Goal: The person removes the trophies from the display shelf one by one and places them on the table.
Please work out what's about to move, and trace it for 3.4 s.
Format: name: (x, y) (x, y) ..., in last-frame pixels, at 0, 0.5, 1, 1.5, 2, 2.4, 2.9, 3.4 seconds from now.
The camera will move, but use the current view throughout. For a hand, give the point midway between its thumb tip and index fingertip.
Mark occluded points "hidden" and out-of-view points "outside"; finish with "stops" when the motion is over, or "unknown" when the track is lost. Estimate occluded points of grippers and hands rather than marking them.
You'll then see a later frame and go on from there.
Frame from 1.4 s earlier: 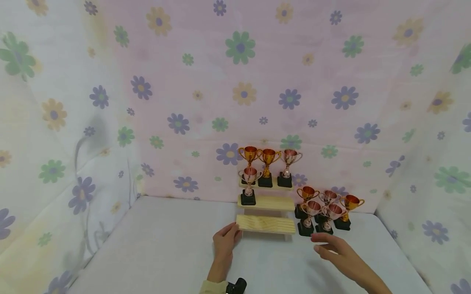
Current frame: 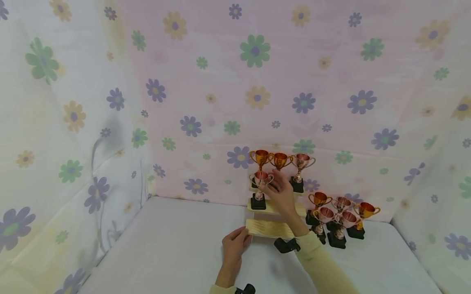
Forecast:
rose-gold trophy with black base: (259, 190) (257, 192) (266, 206) (295, 243) (335, 258) (362, 255) (366, 242) (365, 237)
right hand: (264, 179) (254, 179) (262, 197) (291, 233) (330, 248) (358, 243) (364, 230) (365, 224)

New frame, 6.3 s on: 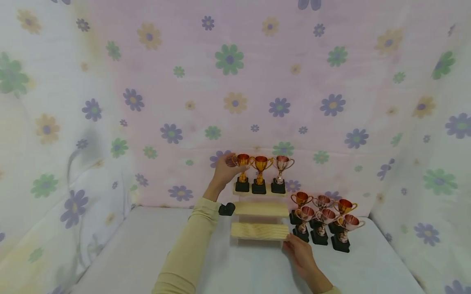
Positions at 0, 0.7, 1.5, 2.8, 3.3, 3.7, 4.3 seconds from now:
gold trophy with black base: (243, 172) (240, 172) (229, 170) (220, 202) stops
left hand: (238, 160) (238, 161) (225, 160) (217, 192) (216, 200) (210, 212) (242, 187)

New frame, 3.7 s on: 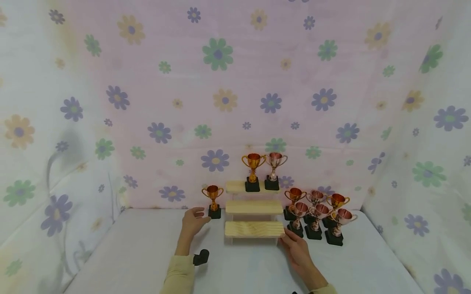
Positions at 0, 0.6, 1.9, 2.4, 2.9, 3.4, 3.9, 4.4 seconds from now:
gold trophy with black base: (252, 172) (252, 172) (241, 179) (187, 199) (192, 208) stops
left hand: (202, 212) (235, 186) (237, 167) (186, 193) (190, 199) (191, 194) (187, 196) (185, 197)

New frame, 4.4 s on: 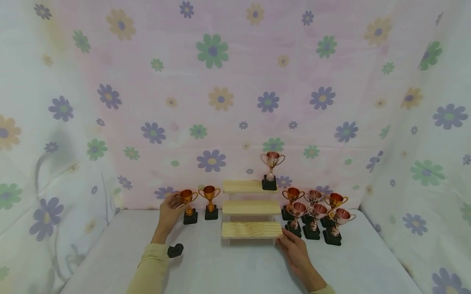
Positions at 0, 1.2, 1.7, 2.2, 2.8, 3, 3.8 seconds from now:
rose-gold trophy with black base: (271, 171) (271, 171) (271, 172) (273, 180) (242, 214) (217, 223) (166, 212)
left hand: (181, 198) (264, 160) (270, 158) (273, 169) (240, 206) (213, 215) (162, 200)

